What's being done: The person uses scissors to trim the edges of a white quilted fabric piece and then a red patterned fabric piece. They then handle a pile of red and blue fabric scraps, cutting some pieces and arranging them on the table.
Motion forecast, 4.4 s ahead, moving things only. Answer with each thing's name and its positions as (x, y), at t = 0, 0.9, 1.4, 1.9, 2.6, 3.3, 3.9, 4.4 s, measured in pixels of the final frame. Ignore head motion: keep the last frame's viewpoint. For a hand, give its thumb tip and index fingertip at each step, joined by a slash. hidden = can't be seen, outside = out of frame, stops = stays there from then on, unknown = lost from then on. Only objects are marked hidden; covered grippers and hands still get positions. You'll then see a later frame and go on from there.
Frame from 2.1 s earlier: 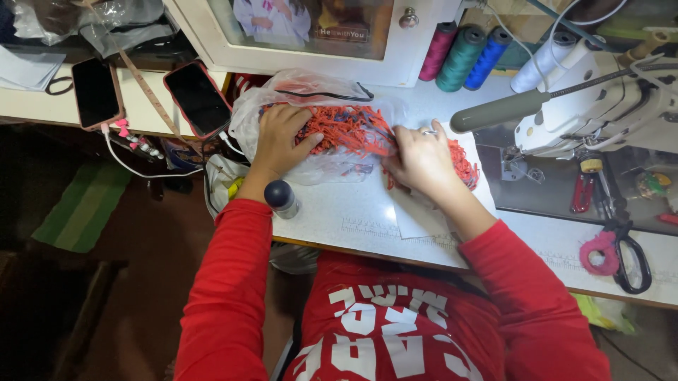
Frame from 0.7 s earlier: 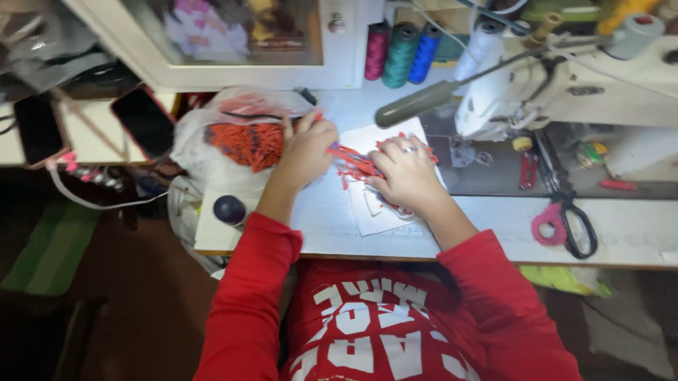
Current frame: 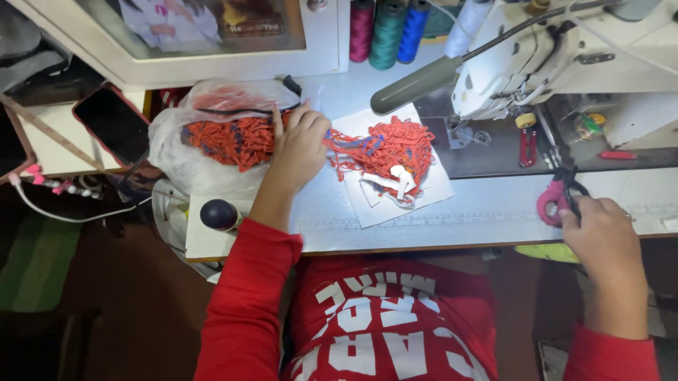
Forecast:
large scissors with pink and black handles: (565, 182) (537, 253) (369, 245) (362, 215) (367, 213) (372, 218) (388, 212) (465, 229)
left hand: (313, 146)/(326, 135) (315, 142)/(323, 137) (317, 139)/(319, 132) (321, 139)/(327, 134) (325, 150)/(332, 141) (324, 135)/(334, 137) (267, 117)/(280, 113) (291, 123)/(293, 108)
right hand: (567, 212)/(580, 204) (518, 297)/(531, 290) (402, 268)/(381, 290) (371, 238)/(362, 253) (366, 238)/(381, 263) (370, 243)/(381, 259) (390, 243)/(402, 254) (466, 267)/(500, 265)

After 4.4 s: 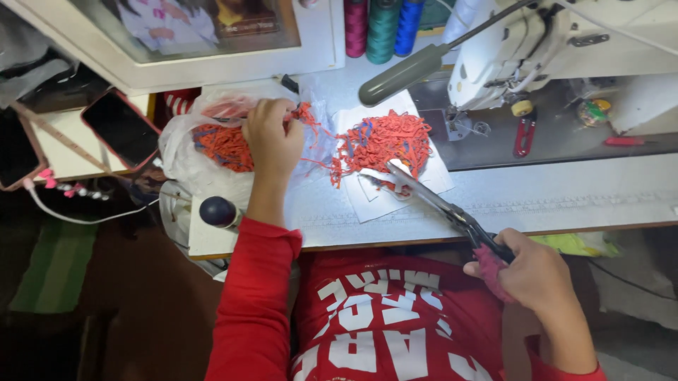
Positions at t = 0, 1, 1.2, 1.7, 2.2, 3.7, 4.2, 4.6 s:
large scissors with pink and black handles: (466, 225) (459, 210) (476, 214) (585, 177) (567, 165) (563, 172) stops
pile of red, blue and white fabric scraps: (389, 146) (389, 146) (389, 146) (389, 146) (389, 146) (388, 157) (387, 166) (370, 155)
left hand: (290, 124)/(291, 109) (398, 167)/(405, 148) (382, 143)/(387, 146) (303, 111)/(310, 105) (292, 121)/(303, 113) (332, 132)/(334, 118) (294, 103)/(305, 112) (359, 89)/(371, 83)
right hand: (469, 264)/(504, 262) (460, 253)/(480, 240) (479, 262)/(503, 253) (560, 201)/(608, 202) (556, 185)/(588, 174) (365, 123)/(361, 109) (354, 138)/(358, 130) (355, 135)/(359, 103)

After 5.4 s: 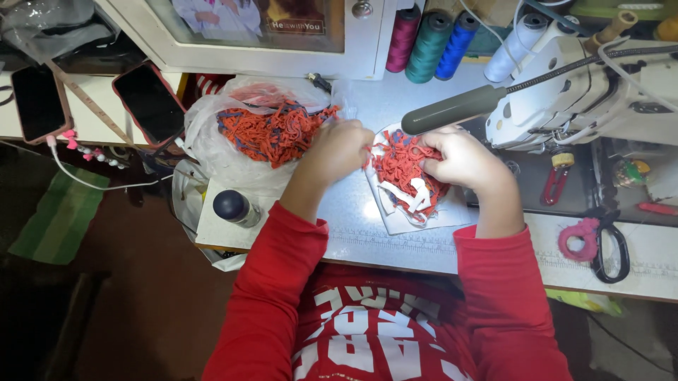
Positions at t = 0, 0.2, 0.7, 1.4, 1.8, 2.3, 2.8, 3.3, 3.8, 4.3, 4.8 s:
pile of red, blue and white fabric scraps: (409, 169) (407, 170) (407, 171) (422, 189) (424, 190) (426, 191) (423, 185) (432, 189) (423, 185) (418, 180) (419, 179)
white quilted fabric square: (413, 186) (413, 187) (411, 187) (424, 197) (424, 197) (424, 197) (424, 197) (424, 197) (424, 197) (418, 180) (416, 182)
left hand: (364, 156)/(368, 154) (363, 138)/(368, 137) (343, 123)/(353, 111) (363, 140)/(367, 137) (359, 137)/(360, 136) (362, 169)/(361, 159) (411, 153)/(410, 143) (421, 164)/(433, 157) (338, 144)/(339, 134) (360, 166)/(363, 148) (364, 146)/(367, 137)
right hand: (425, 163)/(422, 156) (423, 161)/(419, 153) (415, 146)/(410, 134) (406, 175)/(409, 167) (406, 174)/(410, 167) (404, 173)/(407, 165) (413, 158)/(415, 148) (438, 142)/(427, 139) (381, 192)/(382, 158) (382, 171)/(384, 140) (383, 170)/(385, 141)

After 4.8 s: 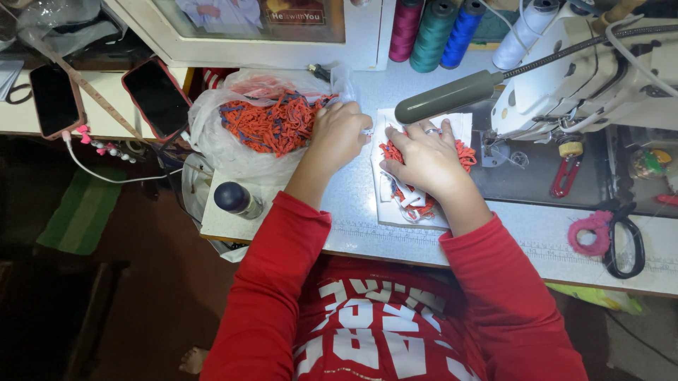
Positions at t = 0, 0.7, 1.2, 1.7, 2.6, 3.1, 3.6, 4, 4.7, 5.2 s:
pile of red, blue and white fabric scraps: (424, 171) (417, 172) (416, 173) (408, 182) (406, 183) (407, 184) (410, 184) (403, 185) (405, 182) (401, 174)
white quilted fabric square: (422, 171) (422, 171) (418, 180) (410, 189) (406, 190) (407, 190) (409, 191) (401, 192) stops
left hand: (367, 138)/(371, 129) (390, 123)/(385, 124) (385, 132)/(384, 118) (364, 145)/(372, 134) (379, 128)/(377, 128) (369, 143)/(370, 129) (374, 139)/(377, 136) (355, 140)/(357, 131) (386, 158)/(394, 145) (367, 140)/(372, 137)
right hand: (387, 162)/(389, 132) (392, 162)/(397, 130) (422, 149)/(419, 136) (425, 148)/(419, 146) (419, 148)/(419, 149) (431, 135)/(433, 131) (431, 141)/(429, 138) (430, 132)/(430, 129) (420, 158)/(421, 148) (426, 132)/(429, 127)

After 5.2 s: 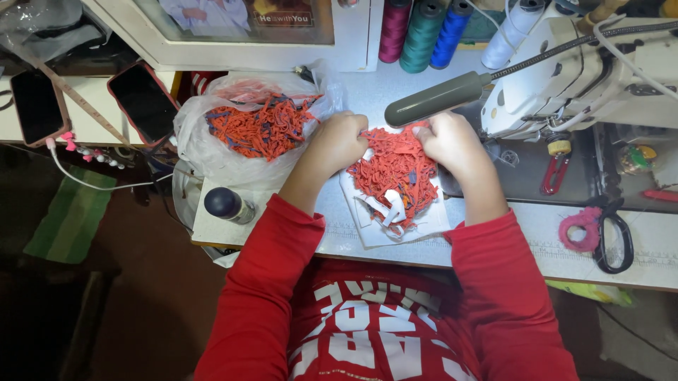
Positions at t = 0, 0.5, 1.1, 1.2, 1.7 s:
left hand: (359, 140)/(364, 138) (382, 153)/(378, 135) (366, 139)/(371, 133) (367, 139)/(370, 133) (346, 125)/(354, 117)
right hand: (418, 132)/(421, 126) (413, 127)/(412, 128) (414, 140)/(411, 130) (411, 137)/(410, 129) (403, 149)/(403, 141)

